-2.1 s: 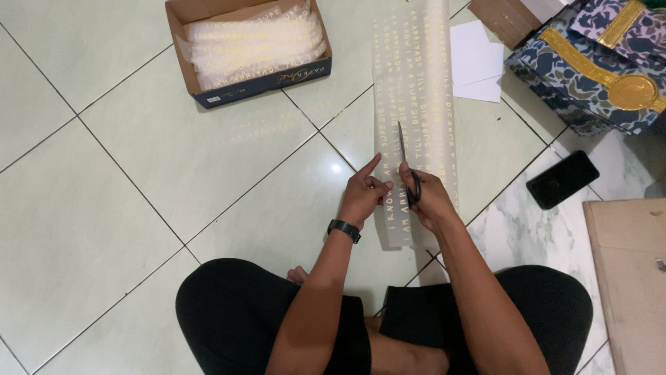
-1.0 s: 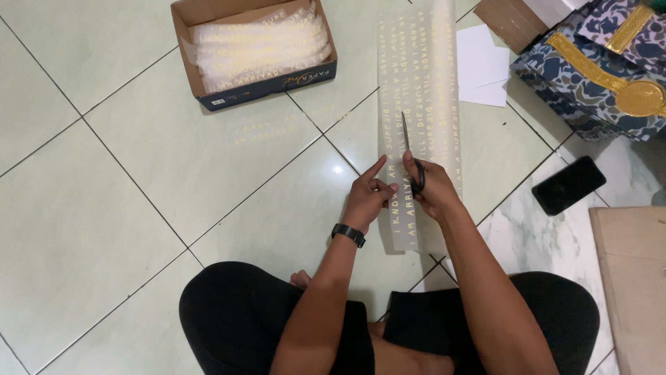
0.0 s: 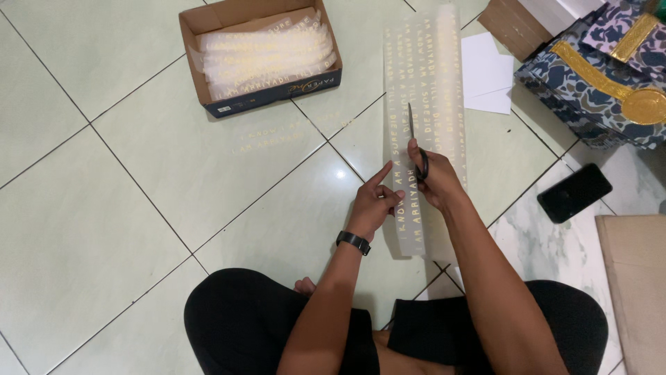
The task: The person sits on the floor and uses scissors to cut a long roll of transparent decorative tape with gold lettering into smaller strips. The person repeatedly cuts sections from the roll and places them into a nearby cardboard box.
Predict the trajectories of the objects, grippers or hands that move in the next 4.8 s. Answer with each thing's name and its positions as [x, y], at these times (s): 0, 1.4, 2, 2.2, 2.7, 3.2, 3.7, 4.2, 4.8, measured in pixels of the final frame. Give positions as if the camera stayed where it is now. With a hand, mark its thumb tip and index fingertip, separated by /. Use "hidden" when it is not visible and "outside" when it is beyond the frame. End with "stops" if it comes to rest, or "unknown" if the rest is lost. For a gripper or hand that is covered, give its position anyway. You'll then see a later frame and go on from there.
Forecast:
black-handled scissors: [415, 147] [413, 128] [414, 116] [412, 114] [413, 106] [415, 99] [414, 90] [413, 78] [412, 66]
right hand: [410, 137]/[409, 165] [405, 117]/[408, 144] [406, 106]/[409, 133] [404, 104]/[407, 132] [408, 96]/[409, 124] [409, 89]/[413, 118] [406, 79]/[411, 109] [407, 67]/[410, 97] [404, 56]/[409, 85]

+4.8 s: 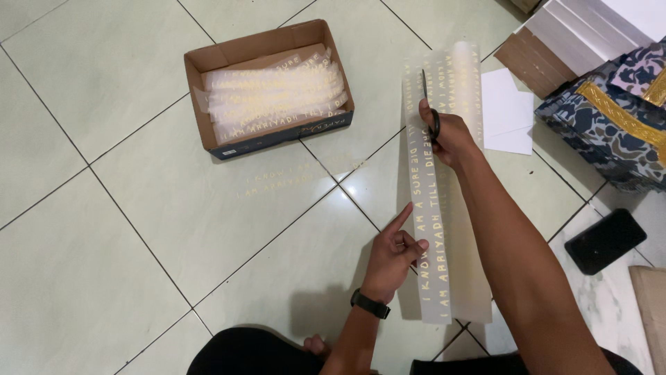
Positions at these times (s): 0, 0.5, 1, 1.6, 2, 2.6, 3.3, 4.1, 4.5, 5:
black-handled scissors: [429, 108] [434, 116] [441, 124] [437, 125] [430, 126] [429, 125] [433, 116] [425, 102] [420, 92] [415, 91]
transparent strip with gold lettering: hidden [417, 195] [411, 176] [415, 173] [411, 172] [411, 175] [410, 177] [407, 171] stops
left hand: [426, 243]/[410, 207] [419, 253]/[401, 216] [420, 81]/[401, 99] [419, 84]/[409, 77] [409, 89]/[400, 83] [407, 92]/[398, 86] [403, 93]/[396, 84] [402, 89]/[392, 77] [403, 89]/[390, 78] [398, 88]/[383, 75]
right hand: [420, 98]/[425, 127] [425, 106]/[426, 135] [432, 117]/[430, 142] [431, 126]/[424, 135] [428, 128]/[419, 136] [428, 125]/[420, 138] [426, 114]/[421, 132] [420, 98]/[422, 124] [415, 88]/[419, 116] [407, 86]/[415, 112]

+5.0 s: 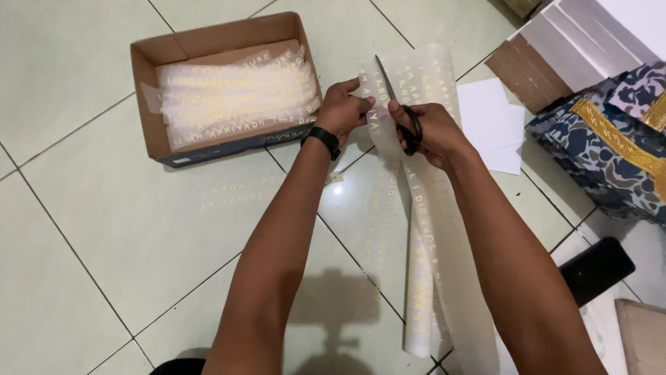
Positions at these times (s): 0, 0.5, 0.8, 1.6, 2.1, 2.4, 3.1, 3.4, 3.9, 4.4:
black-handled scissors: [395, 104] [442, 90] [641, 133] hidden hidden outside outside outside outside outside
roll of transparent film with gold lettering: [429, 206] [455, 217] stops
transparent strip with gold lettering: [385, 187] [382, 177] [444, 236] outside outside outside outside outside outside outside
left hand: [378, 98]/[363, 81] [386, 110]/[372, 71] [486, 195]/[478, 73] outside outside outside outside outside outside unknown
right hand: [386, 99]/[395, 128] [419, 91]/[421, 107] [547, 158]/[584, 132] outside unknown

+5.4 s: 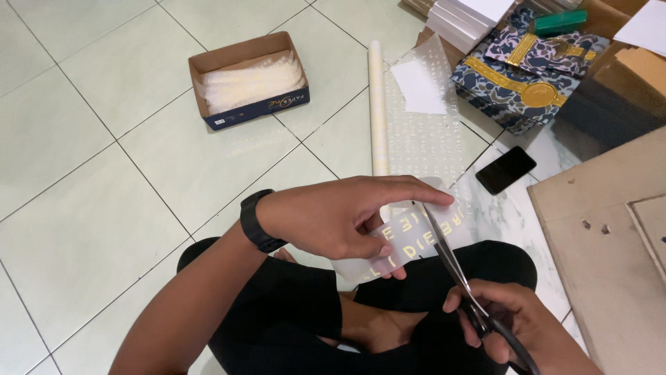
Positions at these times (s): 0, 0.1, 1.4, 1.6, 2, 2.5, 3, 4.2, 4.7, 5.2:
black-handled scissors: [463, 289] [464, 289] [473, 298] [474, 299] [477, 311] [480, 328] [480, 333] [484, 348] [487, 348] [496, 355]
transparent strip with gold lettering: [418, 234] [420, 234] [434, 243] [436, 245] [432, 267] [427, 286] [428, 297] [425, 303] [421, 310] [421, 325]
left hand: [392, 246]/[451, 210] [390, 244]/[451, 210] [390, 262]/[464, 220] [395, 258]/[472, 223] [393, 274]/[476, 244] [386, 285]/[473, 285] [382, 290]/[472, 295] [378, 313]/[460, 296] [381, 311]/[466, 308] [386, 322]/[477, 330]
right hand: [492, 328]/[444, 313] [465, 312]/[443, 311] [475, 344]/[456, 322] [489, 347]/[458, 323] [473, 359]/[458, 339] outside/[472, 362] outside/[469, 361] outside outside outside

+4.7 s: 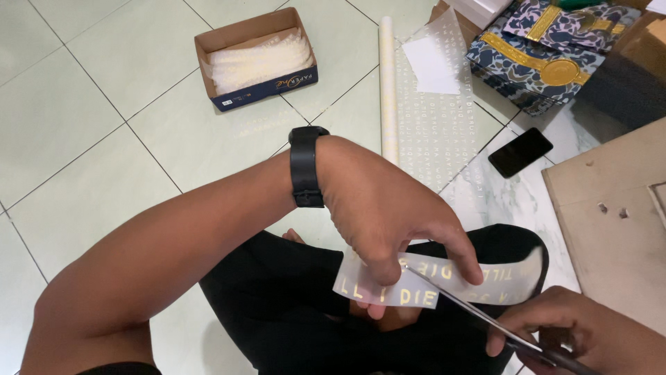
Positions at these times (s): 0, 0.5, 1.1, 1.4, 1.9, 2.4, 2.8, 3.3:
black-handled scissors: [494, 324] [504, 331] [501, 330] [501, 331] [501, 327] [492, 311] [488, 297] [484, 296]
transparent strip with gold lettering: [429, 281] [429, 295] [427, 299] [428, 300] [438, 289] [445, 278] [446, 265] [445, 263]
left hand: [389, 280]/[475, 280] [394, 291]/[486, 301] [389, 301]/[488, 303] [389, 295]/[491, 305] [404, 296]/[504, 287] [417, 283]/[519, 263] [417, 284]/[525, 241] [415, 278]/[527, 238]
right hand: [515, 370]/[488, 351] outside/[498, 351] outside/[499, 346] outside/[502, 352] [524, 373]/[492, 350] [516, 361]/[485, 339] [506, 361]/[474, 326] [501, 354]/[471, 323]

